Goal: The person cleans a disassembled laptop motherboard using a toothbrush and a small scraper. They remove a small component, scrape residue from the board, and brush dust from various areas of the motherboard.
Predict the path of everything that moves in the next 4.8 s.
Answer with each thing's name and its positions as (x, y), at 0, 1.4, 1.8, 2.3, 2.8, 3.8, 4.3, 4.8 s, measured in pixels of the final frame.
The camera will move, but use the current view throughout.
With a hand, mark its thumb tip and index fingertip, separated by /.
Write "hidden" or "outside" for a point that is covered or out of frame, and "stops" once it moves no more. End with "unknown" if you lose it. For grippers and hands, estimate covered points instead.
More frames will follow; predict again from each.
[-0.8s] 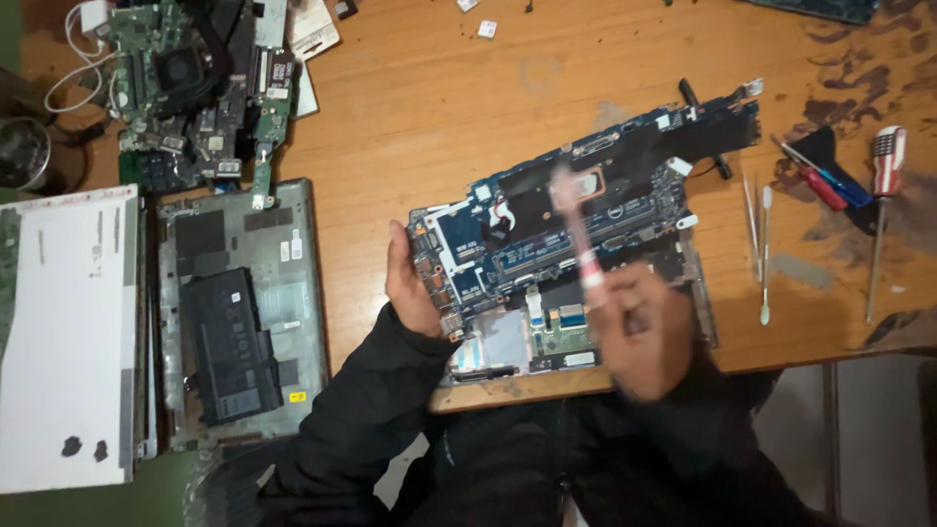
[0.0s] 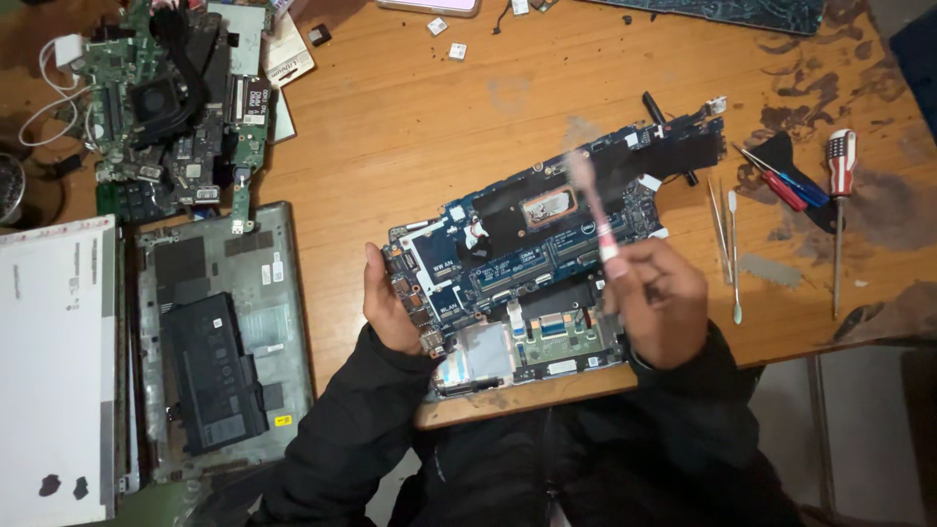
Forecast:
blue laptop motherboard: (539, 230) (534, 231) (532, 230) (529, 229) (495, 189) (495, 199) (501, 200) (525, 216)
pink toothbrush: (605, 239) (596, 248) (601, 243) (593, 247) (727, 230) (784, 234) stops
thin flat metal scraper: (770, 271) (770, 271) (770, 271) (770, 271) hidden hidden (834, 233) (663, 213)
left hand: (367, 245)/(431, 234) (365, 245)/(432, 230) (365, 244)/(431, 231) (364, 245)/(431, 230) (331, 248)/(393, 218) (327, 251)/(391, 218) (332, 245)/(393, 225) (342, 251)/(407, 241)
right hand: (613, 263)/(610, 268) (607, 272)/(600, 279) (607, 272)/(594, 279) (614, 268)/(600, 277) (734, 253)/(746, 253) (772, 271)/(783, 268) (823, 236)/(830, 233) (626, 219)/(617, 202)

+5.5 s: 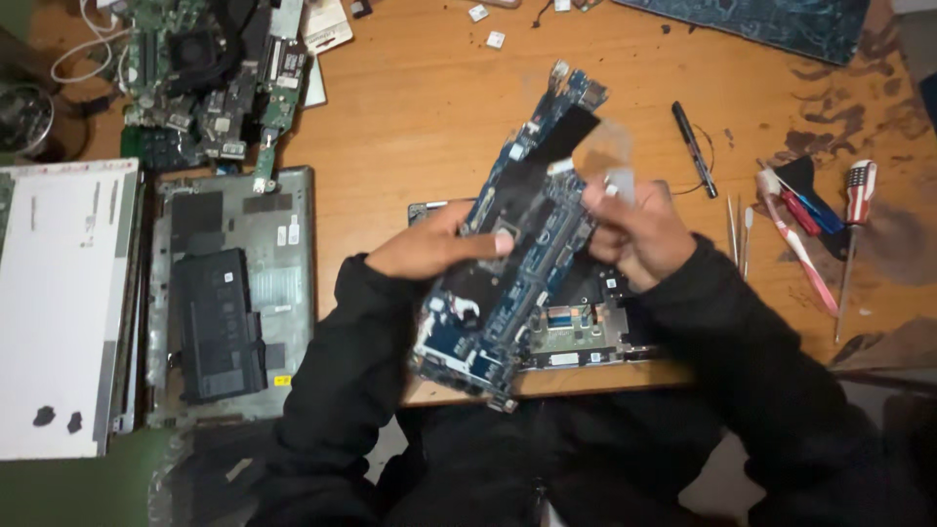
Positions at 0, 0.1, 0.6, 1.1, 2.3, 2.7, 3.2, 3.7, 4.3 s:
blue laptop motherboard: (512, 249) (510, 253) (522, 260) (521, 262) (518, 273) stops
thin flat metal scraper: (619, 184) (614, 184) (587, 185) (556, 211) (547, 219) (547, 222) stops
left hand: (507, 244)/(523, 233) (505, 244)/(524, 232) (519, 264)/(522, 260) (524, 266)/(529, 264) (526, 275)/(513, 285) (524, 272)/(519, 282) stops
right hand: (602, 191)/(588, 196) (642, 149)/(616, 157) (550, 192)/(570, 169) (530, 226)/(534, 206) (521, 235)/(531, 213) (521, 239)/(529, 218) (521, 243)/(528, 225) stops

